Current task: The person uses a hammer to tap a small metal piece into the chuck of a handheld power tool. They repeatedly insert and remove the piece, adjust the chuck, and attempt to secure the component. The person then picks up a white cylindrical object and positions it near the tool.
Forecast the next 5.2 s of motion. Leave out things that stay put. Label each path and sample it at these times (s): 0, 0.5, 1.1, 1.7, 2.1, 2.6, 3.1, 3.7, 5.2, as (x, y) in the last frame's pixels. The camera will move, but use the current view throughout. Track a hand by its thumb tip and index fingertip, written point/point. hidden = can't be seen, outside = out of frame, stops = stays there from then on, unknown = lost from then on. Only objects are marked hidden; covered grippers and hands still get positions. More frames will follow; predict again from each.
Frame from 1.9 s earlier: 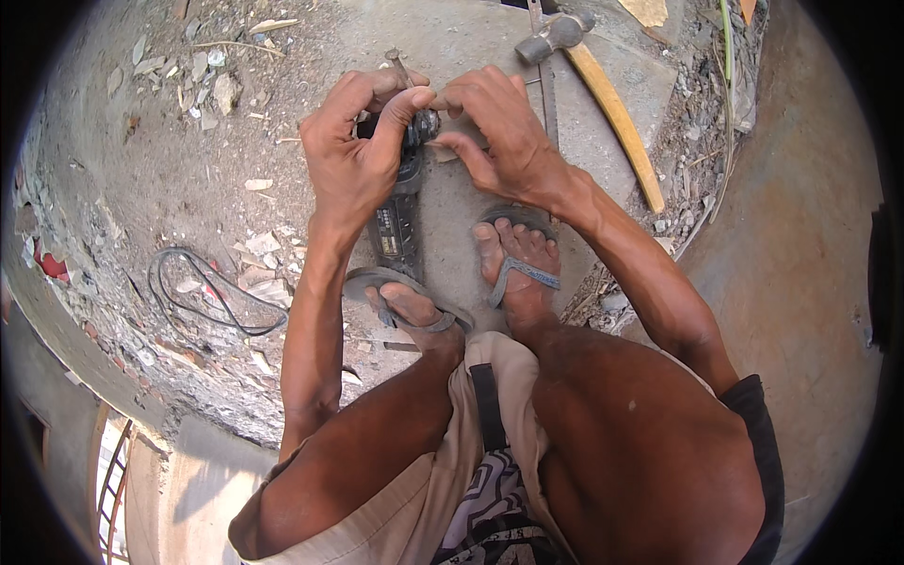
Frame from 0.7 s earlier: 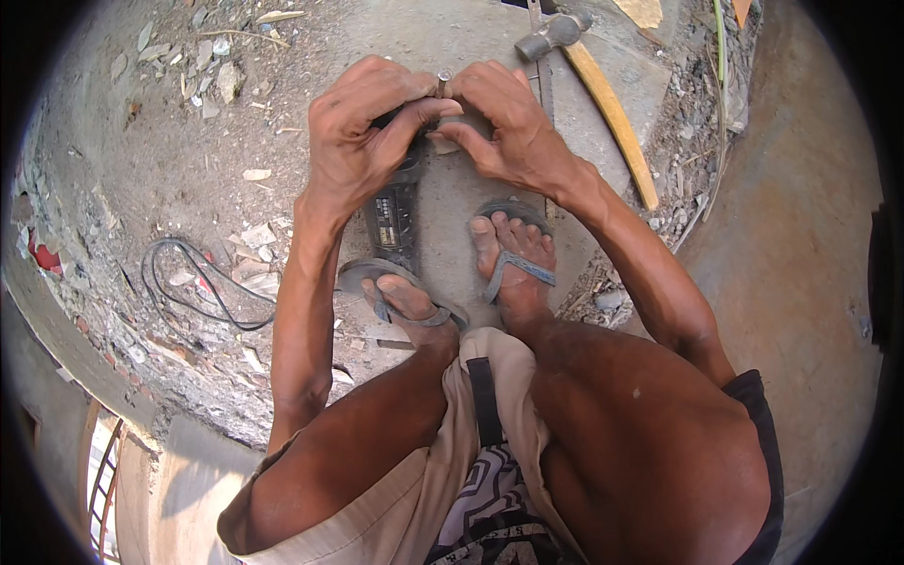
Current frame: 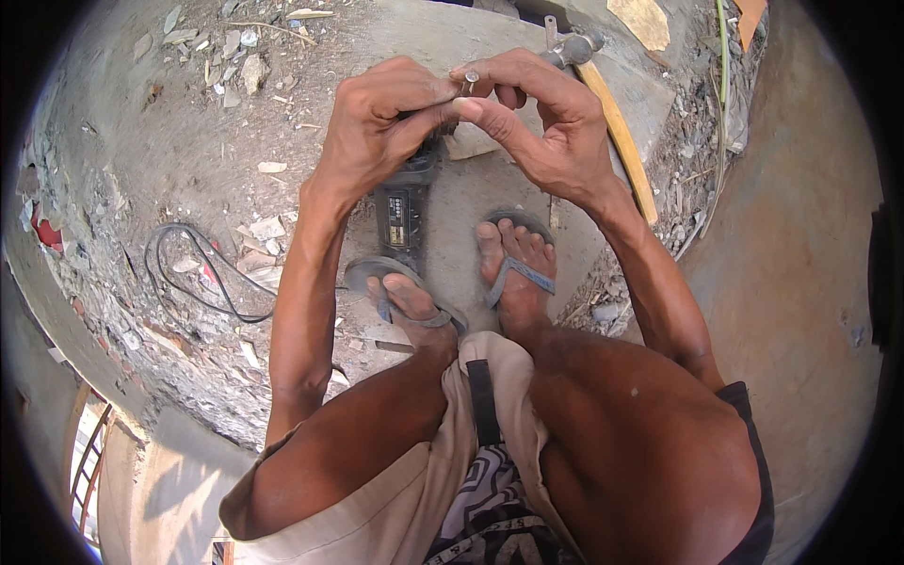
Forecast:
dark gray angle grinder: (405, 191) (406, 184) (410, 185) (408, 188) (405, 187) (400, 183) (405, 181) (409, 171) (418, 164)
left hand: (451, 111)/(460, 99) (445, 141)/(444, 90) (445, 141)/(446, 103) (446, 139)/(453, 103) (446, 144)/(444, 93) (421, 111)/(427, 81) (410, 137)/(377, 104) (451, 167)/(390, 122) (450, 160)/(398, 116)
right hand: (471, 116)/(464, 79) (471, 104)/(464, 89) (472, 96)/(470, 82) (464, 93)/(460, 71) (471, 96)/(470, 75) (468, 93)/(466, 77) (488, 91)/(479, 76) (475, 83)/(470, 63) (479, 76)/(474, 66)

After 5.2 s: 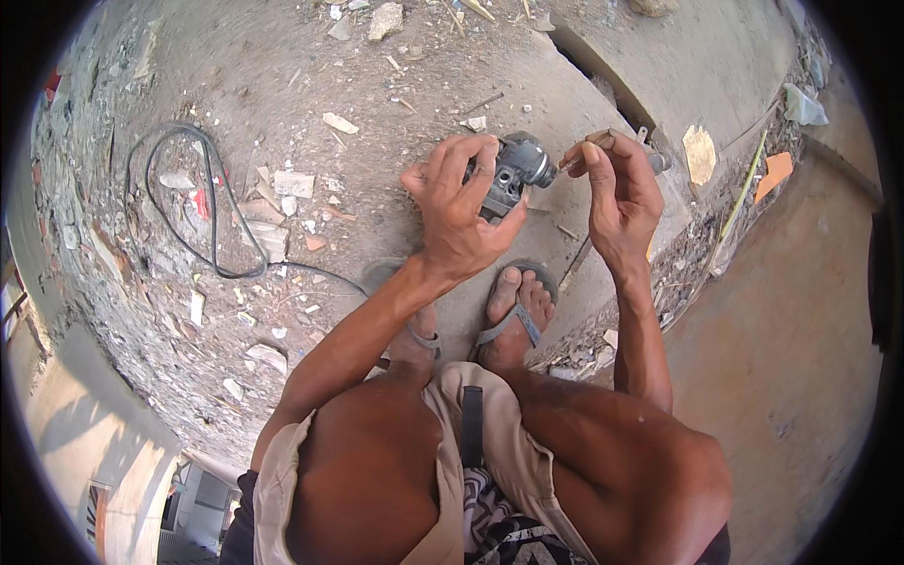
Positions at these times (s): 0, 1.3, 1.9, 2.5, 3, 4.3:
dark gray angle grinder: (492, 195) (491, 196) (490, 191) (475, 198) (478, 202) (475, 212)
large steel nail: (583, 153) (564, 180) (553, 180) (554, 189) (608, 169) (598, 170)
left hand: (515, 203)/(501, 146) (513, 205)/(501, 149) (527, 192)/(517, 122) (530, 188)/(537, 156) (529, 190)/(551, 143) (529, 187)/(545, 159)
right hand: (589, 153)/(587, 142) (540, 190)/(549, 170) (535, 190)/(549, 179) (541, 190)/(552, 175) (628, 145)/(612, 135) (558, 179)/(563, 162)

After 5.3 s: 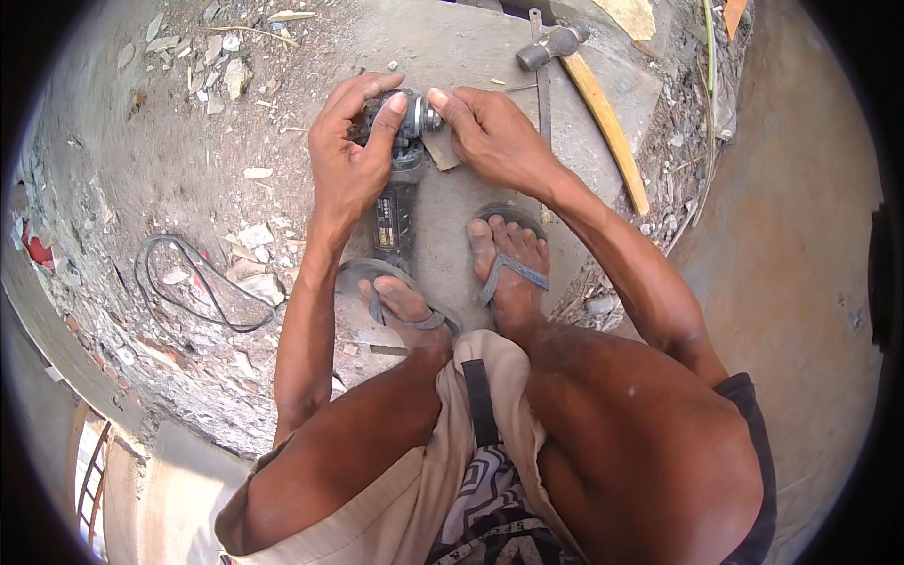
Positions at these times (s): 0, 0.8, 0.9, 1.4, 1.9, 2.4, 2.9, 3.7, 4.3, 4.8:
dark gray angle grinder: (397, 181) (382, 160) (382, 161) (381, 161) (382, 161) (384, 160) (394, 159) stops
large steel nail: hidden (463, 117) (464, 114) (468, 121) (456, 120) (465, 120) (457, 130) (463, 128) (454, 112) (434, 130)
left hand: (405, 101)/(397, 78) (420, 150)/(358, 124) (419, 148)/(357, 123) (417, 150)/(362, 120) (420, 148)/(364, 119) (423, 150)/(368, 118) (430, 149)/(375, 119) stops
right hand: (429, 108)/(447, 130) (430, 131)/(440, 122) (432, 129)/(445, 127) (431, 136)/(432, 103) (430, 138)/(452, 117) (436, 133)/(448, 113) (442, 141)/(443, 112) (453, 128)/(448, 103) (502, 78)/(500, 73) (464, 124)/(473, 107)

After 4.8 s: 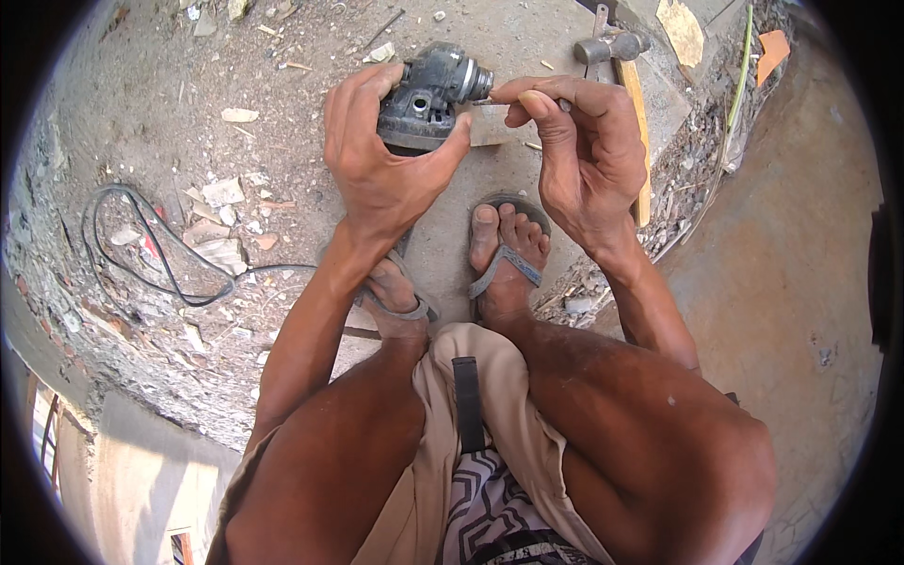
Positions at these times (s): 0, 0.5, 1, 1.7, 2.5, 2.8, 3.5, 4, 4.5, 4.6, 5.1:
dark gray angle grinder: (418, 119) (411, 122) (404, 119) (390, 131) (353, 150) (350, 145) (351, 137) stops
large steel nail: (511, 100) (588, 53) (647, 88) (626, 101) hidden hidden (572, 168) stops
left hand: (456, 124)/(408, 71) (452, 122)/(401, 72) (448, 121)/(395, 76) (428, 156)/(344, 87) (375, 173)/(323, 123) (363, 169)/(330, 132) (384, 162)/(312, 119) (380, 157)/(322, 122) stops
right hand: (524, 101)/(540, 85) (562, 60)/(555, 55) (612, 75)/(611, 70) (585, 102)/(588, 96) (546, 113)/(538, 91) (535, 119)/(534, 89) (367, 109)/(385, 65) (369, 120)/(385, 63) (367, 102)/(376, 64) (371, 99)/(370, 62) (356, 119)/(372, 56)

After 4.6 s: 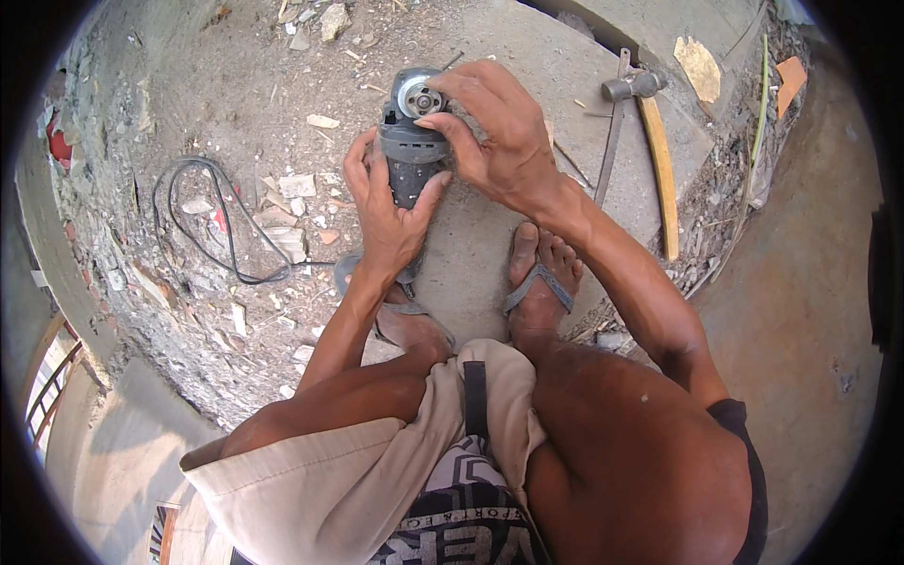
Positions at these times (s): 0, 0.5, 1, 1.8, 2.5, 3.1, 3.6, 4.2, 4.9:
dark gray angle grinder: (414, 153) (411, 152) (412, 150) (411, 152) (432, 151) (456, 149) (456, 150) (452, 149) (447, 148)
left hand: (446, 181)/(392, 132) (442, 181)/(392, 133) (445, 181)/(392, 132) (441, 180)/(391, 132) (460, 183)/(394, 138) (472, 186)/(414, 141) (473, 187)/(413, 142) (473, 187)/(411, 144) (465, 187)/(404, 142)
right hand: (435, 120)/(436, 91) (422, 135)/(438, 87) (414, 127)/(424, 87) (409, 131)/(438, 91) (462, 133)/(483, 102) (518, 134)/(515, 105) (512, 132)/(512, 110) (506, 134)/(512, 106) (509, 140)/(505, 107)

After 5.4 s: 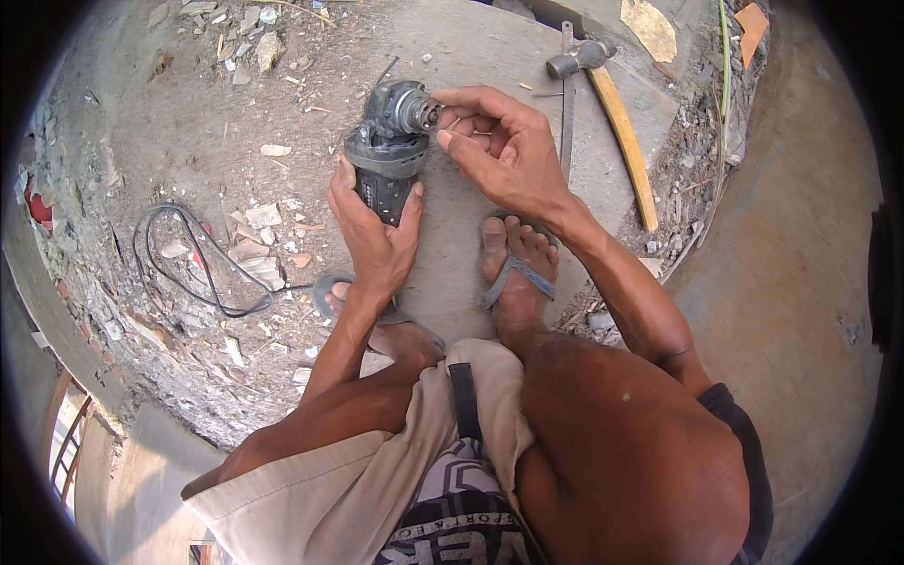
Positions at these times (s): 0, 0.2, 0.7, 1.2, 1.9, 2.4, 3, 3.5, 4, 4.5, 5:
dark gray angle grinder: (387, 155) (380, 157) (375, 156) (374, 156) (384, 159) (392, 159) (412, 153) (418, 152) (421, 151) (419, 153) (403, 152)
left hand: (419, 193)/(345, 156) (412, 194)/(341, 156) (412, 195)/(336, 158) (409, 197)/(335, 156) (419, 193)/(342, 153) (433, 160)/(373, 110) (447, 159)/(391, 105) (449, 158)/(394, 102) (452, 158)/(400, 103) (449, 157)/(394, 102) (438, 157)/(385, 102)
right hand: (447, 140)/(434, 105) (437, 139)/(417, 105) (430, 142)/(405, 103) (425, 141)/(398, 103) (405, 136)/(427, 100) (425, 134)/(444, 106) (451, 133)/(457, 111) (454, 110)/(461, 109) (456, 109)/(465, 117) (463, 83)/(460, 137) (454, 85)/(448, 137)

